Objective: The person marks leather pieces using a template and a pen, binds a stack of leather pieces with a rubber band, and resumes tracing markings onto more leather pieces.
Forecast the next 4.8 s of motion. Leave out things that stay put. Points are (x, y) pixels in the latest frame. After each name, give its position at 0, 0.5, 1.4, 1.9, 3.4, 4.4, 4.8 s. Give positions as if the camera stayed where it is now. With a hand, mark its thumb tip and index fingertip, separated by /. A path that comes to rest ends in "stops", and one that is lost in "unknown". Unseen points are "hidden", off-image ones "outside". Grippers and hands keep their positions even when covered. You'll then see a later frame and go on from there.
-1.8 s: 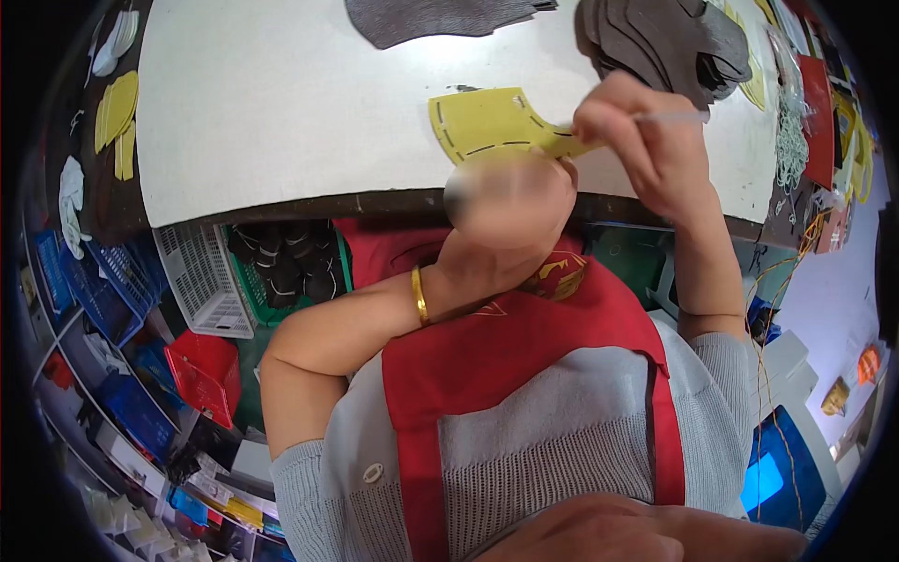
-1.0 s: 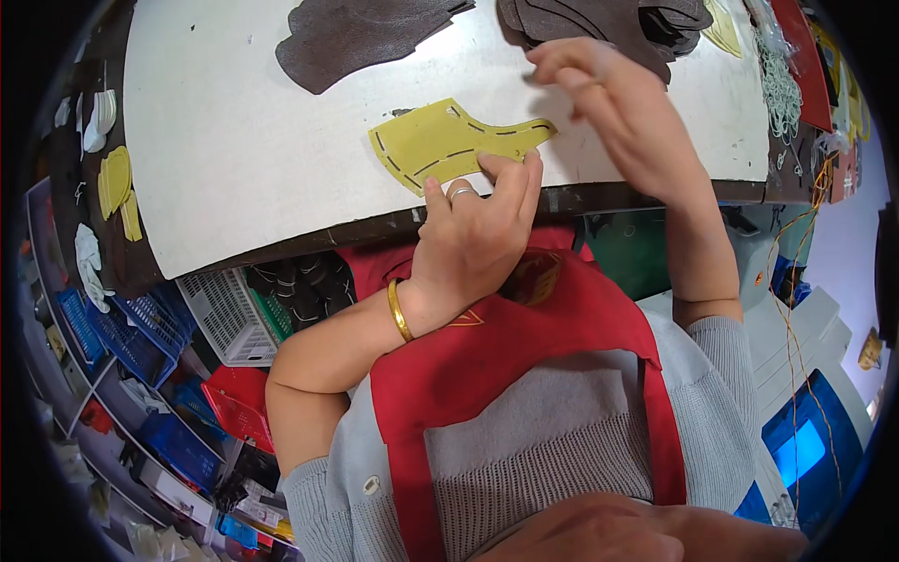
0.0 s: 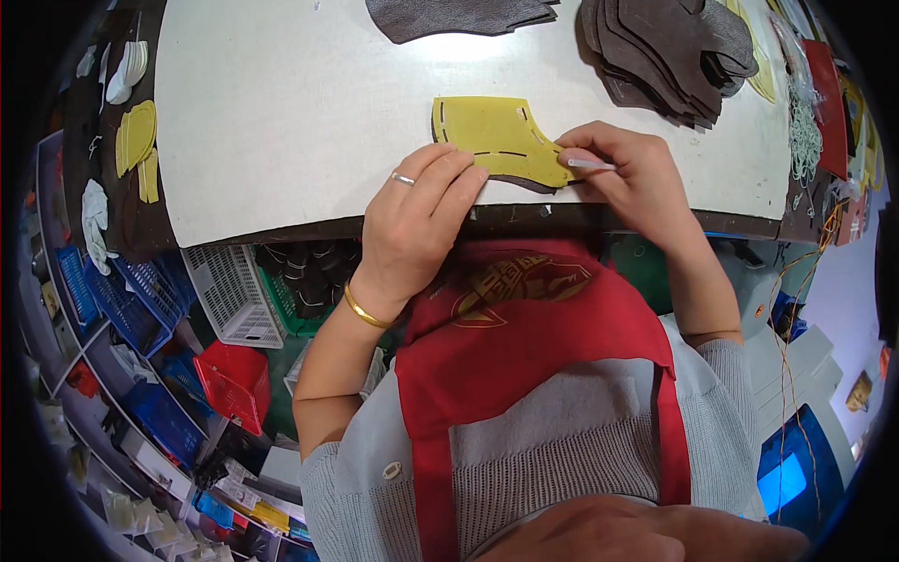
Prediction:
yellow slotted template: (499, 138) (497, 138) (471, 154) (496, 136) (485, 136) (518, 113) (498, 122)
silver marking pen: (590, 164) (609, 146) (474, 121) (620, 156) (558, 176) (619, 125) (567, 134)
brown leather piece: (506, 178) hidden hidden hidden hidden (654, 45) (654, 45)
brown leather piece: hidden hidden hidden hidden (446, 27) (468, 127) hidden
left hand: (464, 192)/(475, 166) (467, 191)/(506, 159) (530, 222)/(548, 187) (529, 211)/(547, 175) (538, 224)/(545, 182) (476, 181)/(491, 162) (474, 178)/(487, 153)
right hand: (568, 157)/(563, 149) (588, 159)/(589, 144) (455, 134)/(452, 113) (562, 150)/(563, 144) (512, 175)/(532, 154) (583, 122)/(579, 110) (556, 131)/(557, 118)

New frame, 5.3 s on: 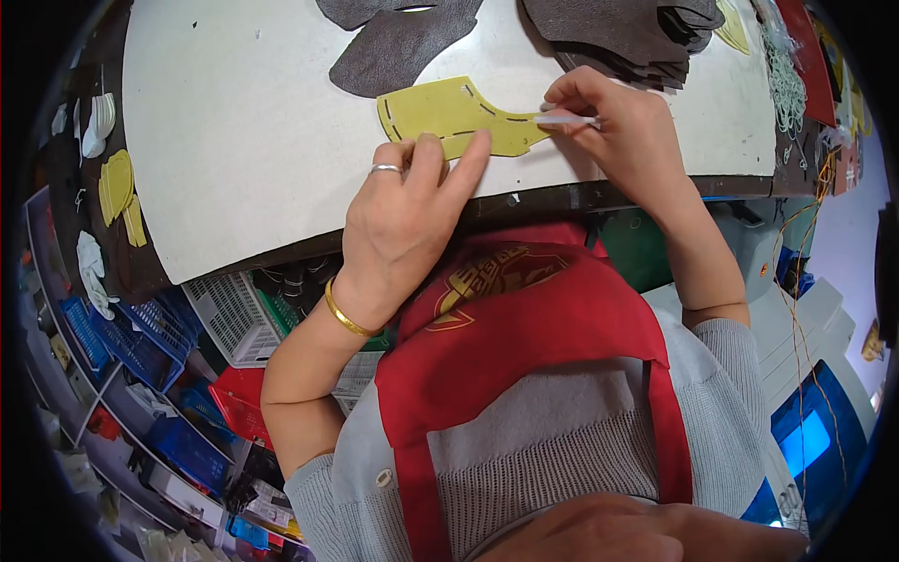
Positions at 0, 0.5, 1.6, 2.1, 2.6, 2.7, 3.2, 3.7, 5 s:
yellow slotted template: (449, 119) (438, 117) (443, 121) (448, 119) outside outside (462, 129) (459, 125) (455, 128)
silver marking pen: (567, 121) (526, 66) (527, 65) (623, 69) (699, 29) (742, 37) (541, 116) (581, 92) (548, 134)
brown leather piece: (400, 49) (400, 49) (400, 49) (400, 49) (411, 47) (462, 103) (399, 135) hidden hidden
left hand: (433, 182)/(468, 137) (502, 192)/(500, 141) (506, 176)/(521, 139) (499, 165)/(523, 129) (424, 115)/(413, 72) (435, 149)/(435, 114) (446, 187)/(453, 168) (448, 187)/(474, 142) (521, 194)/(512, 158)
right hand: (553, 123)/(558, 95) (456, 107)/(463, 103) (488, 74)/(493, 71) (579, 73)/(560, 70) (685, 31)/(676, 21) (692, 30)/(680, 15) (524, 126)/(523, 117) (556, 117)/(558, 95) (487, 147)/(513, 130)

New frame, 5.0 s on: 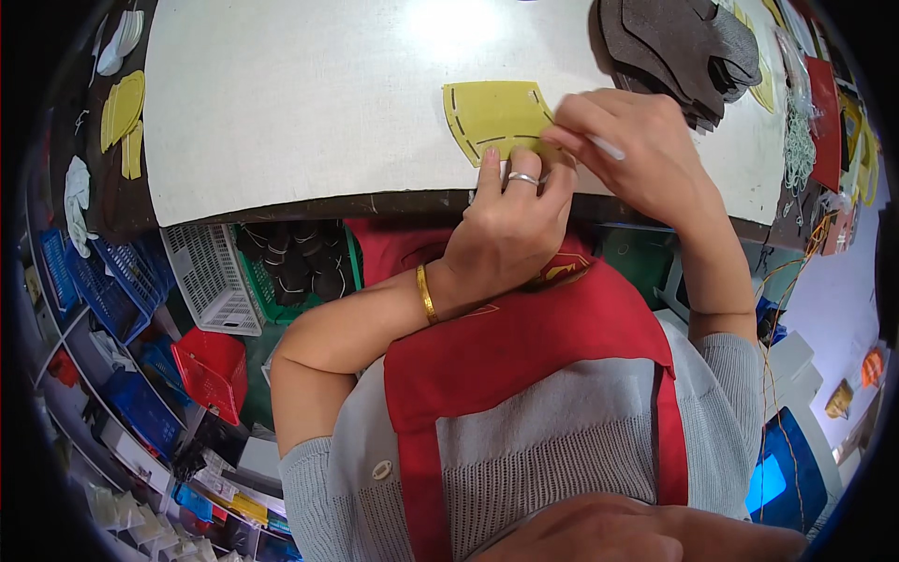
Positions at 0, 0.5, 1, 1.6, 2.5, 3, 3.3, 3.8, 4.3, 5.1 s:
yellow slotted template: (503, 118) (495, 121) (504, 118) (652, 48) (506, 109) (503, 110) (481, 126) (503, 109) (498, 110) (666, 32)
silver marking pen: (601, 143) (608, 120) (619, 73) (745, 125) (625, 122) (631, 94) (481, 96) (632, 111) (627, 125) (724, 72)
brown leather piece: outside outside outside (523, 85) hidden hidden hidden hidden hidden (680, 50)
left hand: (554, 196)/(552, 159) (552, 183)/(551, 156) (540, 171)/(563, 144) (483, 130)/(497, 107) (479, 165)/(522, 131) (535, 185)/(546, 144) (548, 199)/(554, 151) (546, 181)/(555, 148) (543, 177)/(556, 149) outside
right hand: (544, 142)/(567, 132) (560, 113)/(582, 109) (626, 88)/(606, 85) (702, 93)/(697, 80) (600, 134)/(605, 115) (583, 88)/(573, 78) (457, 100)/(468, 89) (568, 124)/(572, 118) (583, 120)/(604, 114) (707, 78)/(702, 69)

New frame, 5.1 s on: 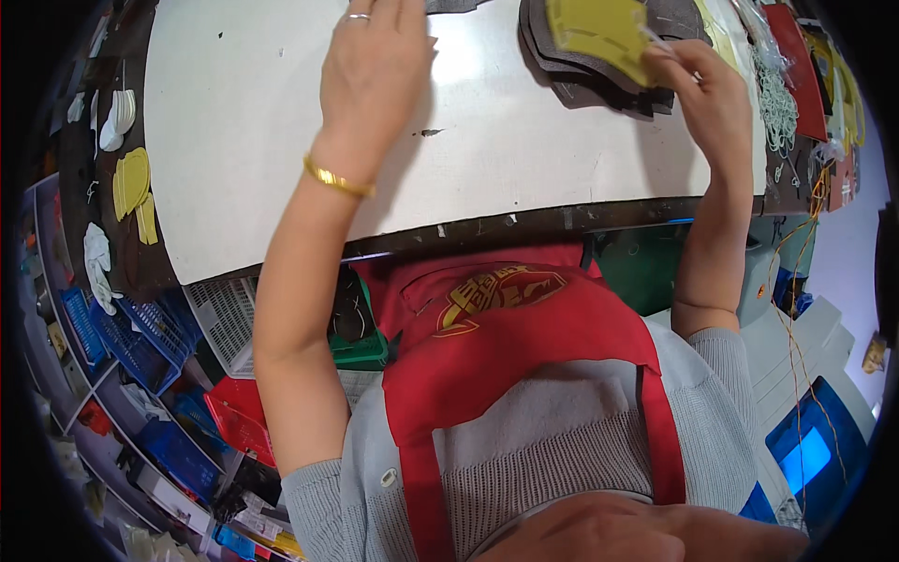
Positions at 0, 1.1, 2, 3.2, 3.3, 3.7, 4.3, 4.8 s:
yellow slotted template: (601, 28) (444, 141) (420, 170) (439, 148) (440, 147) (455, 127) (714, 52) (463, 153)
silver marking pen: (667, 51) (557, 96) (422, 134) (593, 124) (594, 122) (499, 137) (788, 116) (543, 138)
brown leather piece: (442, 4) (486, 170) hidden hidden hidden hidden (606, 37) (606, 37)
brown leather piece: hidden hidden hidden hidden hidden outside (452, 125) (483, 187)
left hand: (426, 40)/(429, 5) (437, 199)/(456, 162) (506, 215)/(501, 178) (493, 188)/(505, 162) (493, 188)/(506, 160) (482, 175)/(499, 151) (427, 173)/(435, 152) (453, 208)/(455, 192)
right hand: (650, 63)/(647, 54) (539, 128)/(542, 110) (400, 163)/(418, 147) (549, 120)/(572, 117) (552, 119)/(575, 117) (527, 137)/(530, 122) (722, 71)/(715, 54) (521, 148)/(521, 138)

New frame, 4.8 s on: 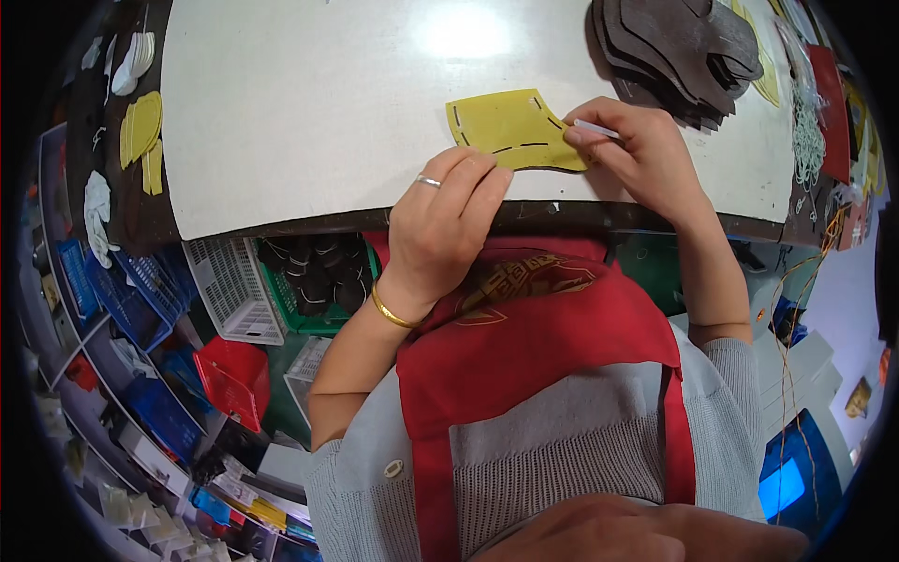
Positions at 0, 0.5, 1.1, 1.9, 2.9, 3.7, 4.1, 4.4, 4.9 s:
yellow slotted template: (513, 131) (512, 128) (513, 130) (502, 133) (505, 134) (604, 66) (632, 54) (486, 113) (477, 117)
silver marking pen: (596, 129) (628, 111) (646, 120) (519, 110) (606, 125) (666, 103) (723, 136) (575, 120) (576, 97)
brown leather piece: (534, 169) hidden hidden hidden hidden hidden (663, 38) stops
brown leather piece: outside outside outside outside outside outside (494, 74) (420, 111) (525, 151)
left hand: (494, 186)/(501, 170) (492, 188)/(527, 151) (551, 203)/(562, 159) (566, 206)/(565, 159) (561, 190)/(570, 162) (546, 90)/(557, 68) (456, 124)/(466, 93) (460, 168)/(468, 153) (462, 172)/(480, 142)
right hand: (573, 135)/(572, 125) (606, 135)/(605, 119) (585, 125)/(583, 116) (478, 99)/(486, 86) (573, 121)/(590, 121) (666, 110)/(665, 102) (696, 90)/(686, 78) (550, 114)/(544, 98) (562, 108)/(558, 89)

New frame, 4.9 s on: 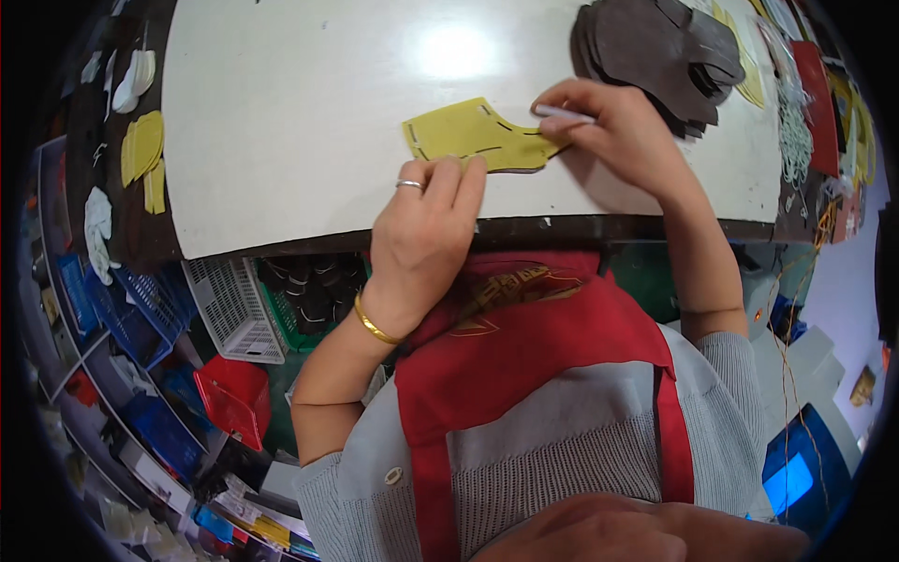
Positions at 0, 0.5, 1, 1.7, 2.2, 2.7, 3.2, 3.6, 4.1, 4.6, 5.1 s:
yellow slotted template: (471, 136) (467, 135) (450, 130) (480, 138) (462, 142) (445, 144) (728, 65) (706, 37) stops
silver marking pen: (565, 114) (572, 132) (478, 139) (568, 113) (577, 121) (525, 122) (793, 123) (692, 13) (732, 50) (681, 37) (676, 48)
brown leather piece: (517, 169) hidden hidden hidden hidden hidden (664, 57) (645, 70) (634, 76) (623, 102) (614, 113)
stack of brown leather pieces: (643, 65) (643, 65) (643, 65) (643, 65) (643, 65) (643, 65) (643, 65) (648, 81) (631, 87) (616, 112) (607, 124)
stack of brown leather pieces: (714, 53) (714, 53) (714, 53) (714, 53) (714, 53) (714, 53) (714, 53) (697, 53) (701, 46) (670, 67) (662, 78)
left hand: (457, 190)/(475, 161) (486, 196)/(511, 155) (527, 217)/(528, 165) (537, 208)/(533, 166) (524, 185)/(545, 145) (504, 177)/(523, 155) (616, 52)/(629, 15) (624, 63)/outside (615, 76)/(618, 7) (606, 105)/(608, 38) (595, 114)/(584, 49)
right hand: (551, 125)/(548, 107) (566, 126)/(577, 109) (447, 164)/(462, 151) (528, 133)/(521, 113) (542, 121)/(563, 113) (539, 138)/(543, 120) (778, 116)/(765, 110) (697, 42)/(697, 17) (715, 59)/(726, 52) (675, 89)/(671, 65) (654, 110)/(663, 85)

